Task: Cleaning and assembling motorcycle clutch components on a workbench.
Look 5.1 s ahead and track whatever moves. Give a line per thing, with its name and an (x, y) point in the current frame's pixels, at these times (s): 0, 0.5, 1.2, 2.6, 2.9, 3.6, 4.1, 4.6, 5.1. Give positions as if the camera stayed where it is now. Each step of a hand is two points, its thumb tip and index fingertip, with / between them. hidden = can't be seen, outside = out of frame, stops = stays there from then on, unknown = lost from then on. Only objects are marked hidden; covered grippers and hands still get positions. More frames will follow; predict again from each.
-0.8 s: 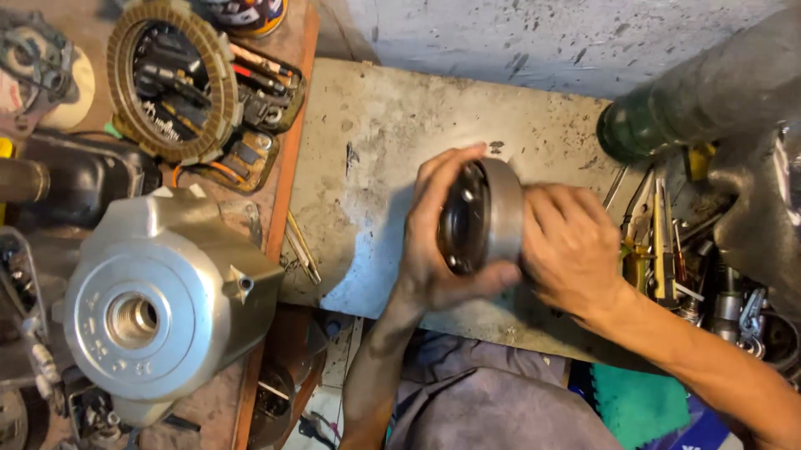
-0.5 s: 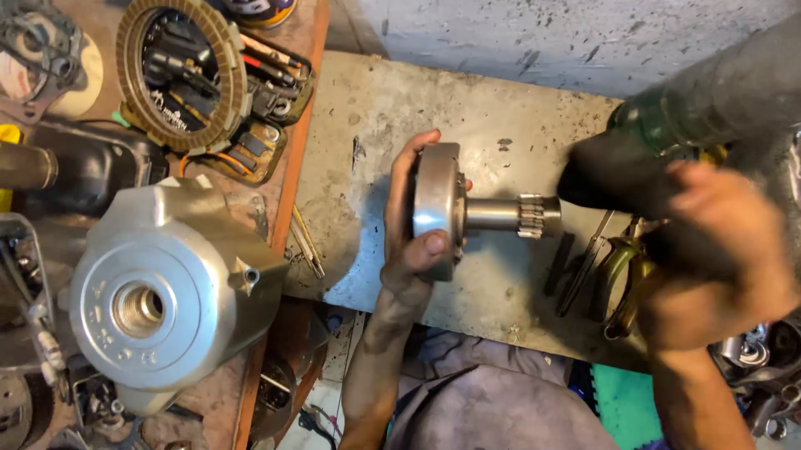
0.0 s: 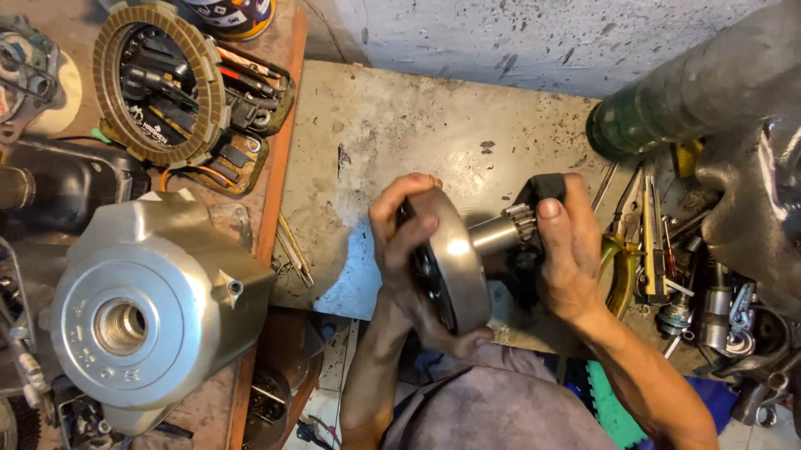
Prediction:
metal clutch drum with geared shaft: (458, 254) (456, 240) (424, 245) (415, 229) (419, 230) (433, 223) (448, 219) (451, 242) (450, 246)
black cloth rag: (533, 225) (549, 218) (579, 211) (561, 226) (530, 209) (527, 196) (501, 194) stops
left hand: (486, 320)/(424, 213) (415, 239)/(455, 207) (428, 261)/(375, 197) (391, 256)/(392, 151) (395, 261)/(399, 156) (368, 225)/(428, 154) (438, 263)/(414, 150) (443, 299)/(418, 170) (448, 319)/(412, 184)
right hand: (549, 204)/(536, 202) (543, 264)/(550, 223) (616, 192)/(589, 182) (634, 195)/(598, 183) (624, 175)/(522, 189) (537, 228)/(568, 207) (522, 242)/(530, 193) (530, 270)/(541, 216) (532, 272)/(540, 214)

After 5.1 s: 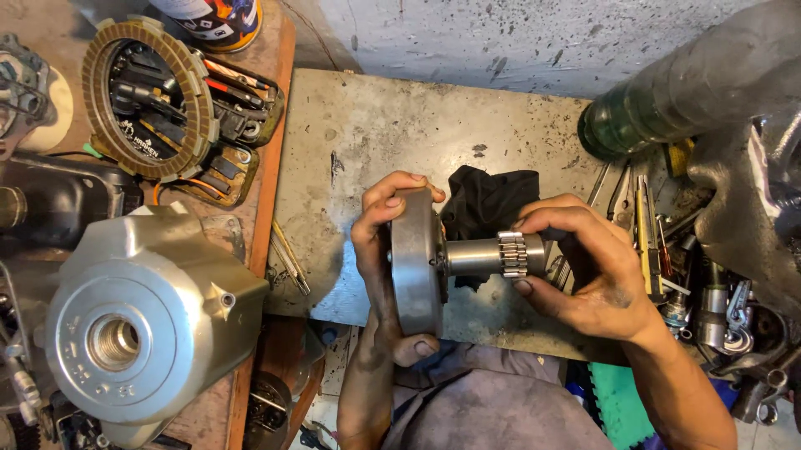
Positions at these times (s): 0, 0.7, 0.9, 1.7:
left hand: (434, 334)/(398, 199) (447, 338)/(380, 214) (442, 335)/(378, 215) (464, 334)/(396, 204)
right hand: (523, 282)/(528, 225) (516, 268)/(519, 215) (513, 267)/(517, 212) (534, 265)/(546, 189)

